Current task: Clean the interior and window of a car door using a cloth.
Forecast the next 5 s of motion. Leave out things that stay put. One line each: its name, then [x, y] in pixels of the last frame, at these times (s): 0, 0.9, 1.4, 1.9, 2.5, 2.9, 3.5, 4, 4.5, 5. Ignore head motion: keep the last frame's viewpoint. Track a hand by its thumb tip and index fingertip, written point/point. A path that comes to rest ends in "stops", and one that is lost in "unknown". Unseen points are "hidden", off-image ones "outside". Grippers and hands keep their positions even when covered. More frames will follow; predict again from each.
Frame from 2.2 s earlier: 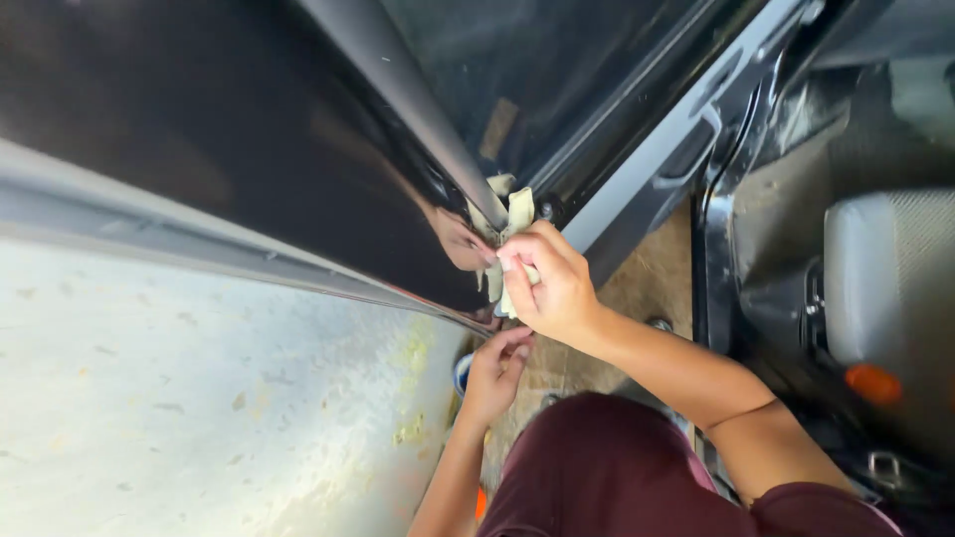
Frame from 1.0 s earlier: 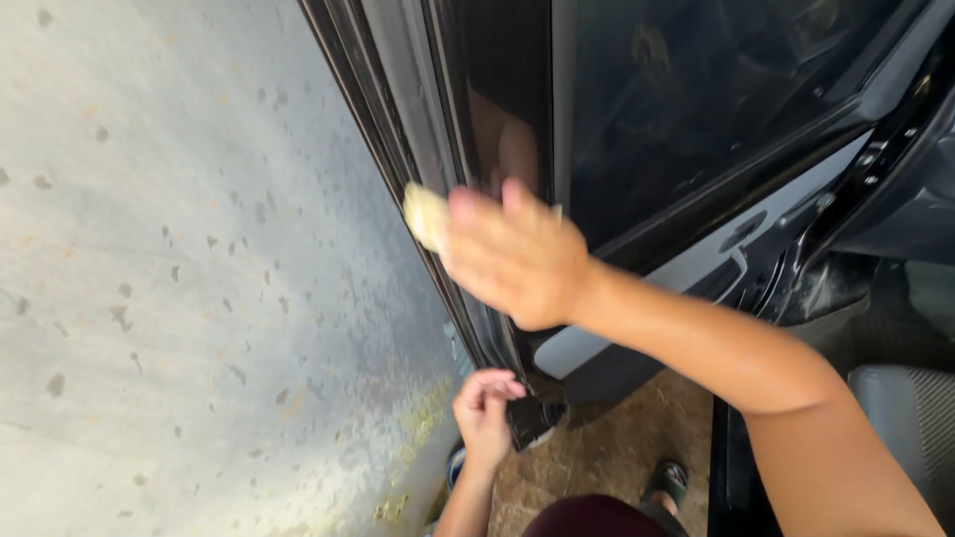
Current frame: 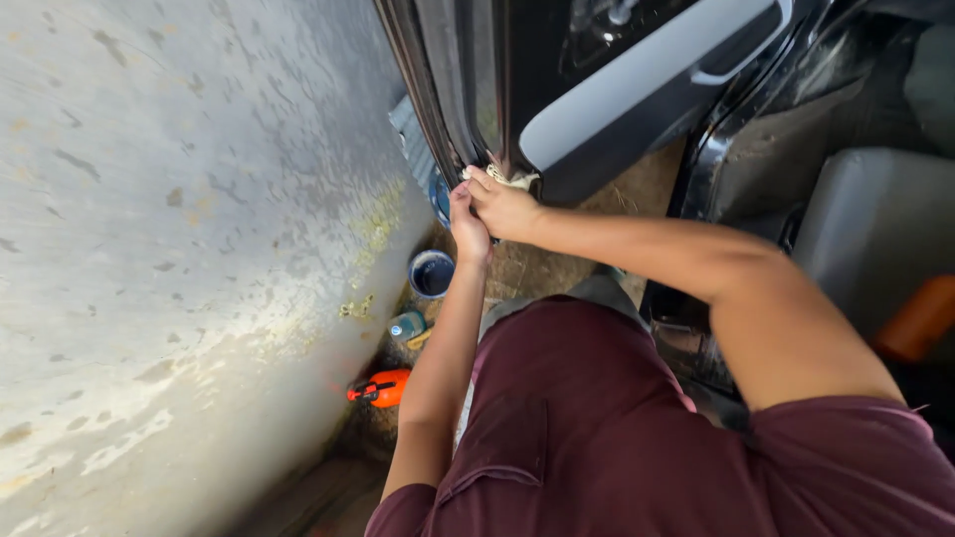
pale yellow cloth: [510, 180] [728, 16] [780, 10] [708, 59] [640, 140] [678, 99] [738, 14] [725, 10] outside [745, 4]
black car door with grey inner panel: [612, 82] [670, 34] [687, 23] [672, 29] [673, 19] [633, 46] [610, 57] [608, 53] [608, 38] [605, 41]
left hand: [462, 198]/[471, 188] [760, 71]/[772, 25] [777, 53]/[792, 14] [748, 46]/[755, 23] [730, 78]/[735, 55] [681, 127]/[684, 106] [651, 145]/[656, 124] [651, 142]/[653, 127] [653, 131]/[653, 116] [648, 126]/[644, 108]
right hand: [490, 221]/[483, 203] [739, 37]/[734, 35] [753, 41]/[778, 19] [686, 82]/[693, 72] [660, 124]/[654, 116] [708, 91]/[701, 81] [745, 19]/[761, 12] [711, 26]/outside outside [711, 45]/[732, 11]

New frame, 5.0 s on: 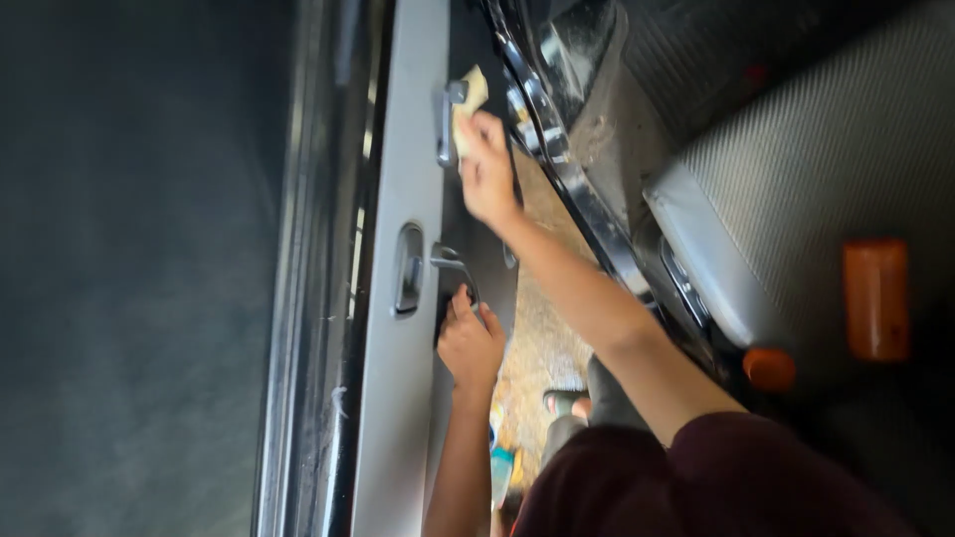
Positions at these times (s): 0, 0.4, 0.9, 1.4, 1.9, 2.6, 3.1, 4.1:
pale yellow cloth: [469, 107] [488, 101] [497, 144] [483, 155] [490, 155] [477, 143] [463, 168] [488, 153]
black car door with grey inner panel: [380, 291] [386, 267] [369, 209] [377, 196] [382, 211] [390, 208] [401, 196] [394, 209]
left hand: [482, 306]/[466, 291] [487, 301]/[472, 285] [467, 279]/[452, 256] [470, 265]/[454, 242] [521, 270]/[516, 251] [499, 262]/[482, 241] [483, 250]/[476, 239] [475, 248]/[461, 231]
right hand: [476, 162]/[462, 128] [494, 157]/[486, 119] [500, 153]/[498, 149] [495, 174]/[492, 161] [500, 182]/[497, 163] [490, 174]/[490, 158] [481, 197]/[480, 188] [493, 160]/[495, 144]

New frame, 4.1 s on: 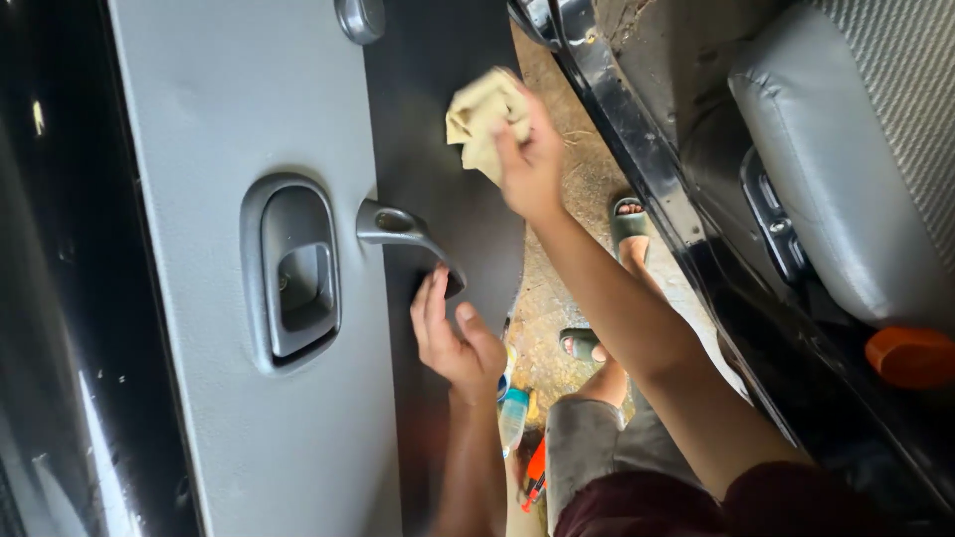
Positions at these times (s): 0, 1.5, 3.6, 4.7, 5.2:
pale yellow cloth: [485, 119] [536, 145] [541, 387] [505, 352] [438, 419]
black car door with grey inner panel: [321, 246] [309, 225] [300, 468] [281, 349] [272, 347]
left hand: [455, 305]/[433, 275] [431, 275]/[399, 253] [446, 329]/[438, 338] [370, 492]/[374, 478] [359, 463]/[362, 453]
right hand: [493, 132]/[496, 105] [533, 158]/[534, 146] [537, 405]/[542, 390] [515, 336]/[527, 336] [452, 421]/[448, 433]

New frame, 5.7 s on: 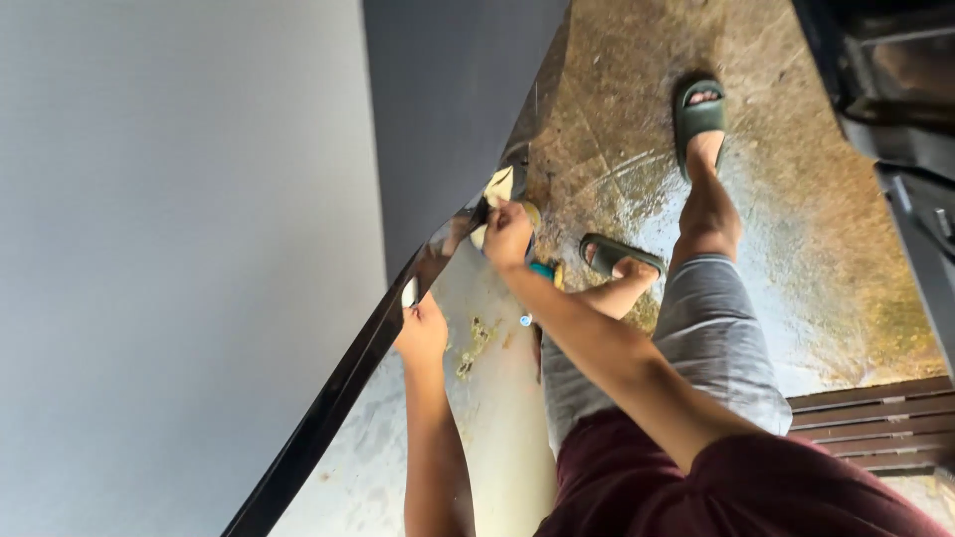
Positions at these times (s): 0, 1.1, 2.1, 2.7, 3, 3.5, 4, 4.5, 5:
pale yellow cloth: [494, 197] [506, 191] [511, 186] [506, 316] [470, 427] [428, 458] hidden outside outside
black car door with grey inner panel: [276, 186] [267, 186] [236, 246] [247, 240] [271, 259] [249, 322] [187, 390] [257, 448] [124, 488]
left hand: [419, 280]/[417, 268] [425, 310]/[433, 297] [381, 363]/[381, 348] [402, 360]/[406, 365] [403, 361]/[407, 365] [389, 422]/[384, 413] [375, 454]/[376, 443] [360, 457]/[360, 441] [346, 446]/[342, 436]
right hand: [498, 207]/[497, 196] [486, 196]/[484, 192] [526, 175]/[528, 169] [511, 309]/[510, 297] [464, 427]/[468, 418] [433, 465]/[436, 461] unknown

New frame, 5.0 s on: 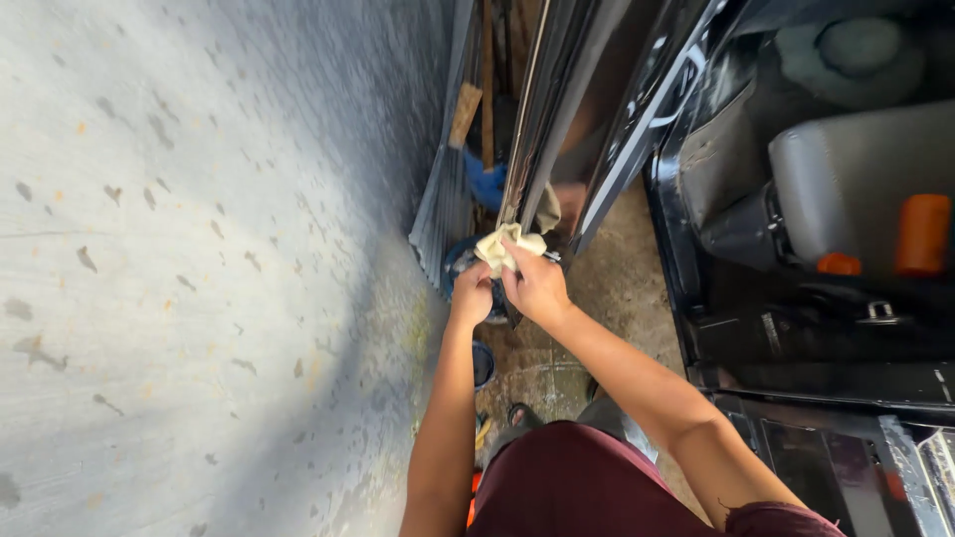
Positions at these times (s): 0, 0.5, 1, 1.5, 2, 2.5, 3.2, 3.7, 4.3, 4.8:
pale yellow cloth: [507, 248] [521, 218] [540, 177] [523, 282] [516, 331] [509, 312] [508, 307] [492, 344] [511, 328] [513, 318]
black car door with grey inner panel: [589, 119] [579, 124] [581, 126] [547, 220] [501, 215] [452, 227] [445, 230] [431, 235] [432, 240] [422, 236]
left hand: [483, 277]/[496, 261] [473, 291]/[485, 261] [480, 288]/[488, 263] [474, 303]/[487, 277] [475, 296]/[479, 286] [478, 302]/[477, 303] [481, 308]/[483, 304] [468, 323]/[472, 315] stops
right hand: [506, 270]/[506, 241] [536, 15]/outside [533, 202]/[541, 191] [525, 300]/[531, 278] [519, 334]/[526, 323] [508, 310]/[511, 303] [509, 306]/[510, 301] [493, 349]/[493, 340] [507, 336]/[508, 323] [511, 325]/[519, 320]

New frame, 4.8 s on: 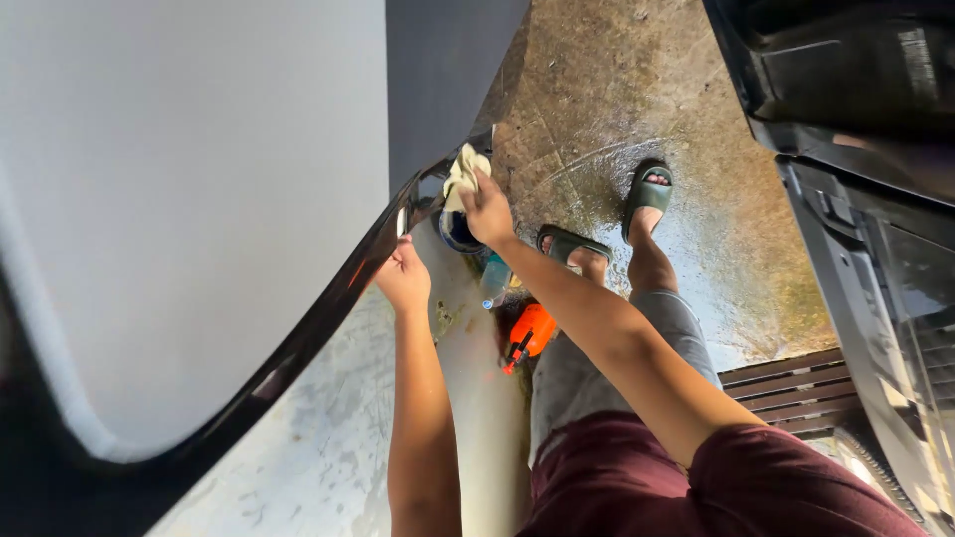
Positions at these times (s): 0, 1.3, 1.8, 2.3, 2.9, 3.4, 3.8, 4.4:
pale yellow cloth: [464, 176] [510, 169] [506, 175] [510, 175] [515, 174] [483, 218] [491, 196] [507, 154]
black car door with grey inner panel: [269, 164] [341, 79] [324, 91] [304, 120] [304, 142] stops
left hand: [399, 237]/[403, 231] [422, 219]/[420, 208] [435, 230]/[430, 226] [438, 251]/[432, 244] [443, 249]/[438, 246] [437, 248]/[435, 245] [435, 246]/[437, 249] [435, 258]/[437, 258]
right hand: [463, 191]/[473, 171] [518, 171]/[514, 168] [503, 189]/[504, 185] [476, 164]/[478, 163] [516, 167]/[511, 177] [490, 227]/[484, 216] [470, 190]/[471, 187] [516, 185]/[511, 168]

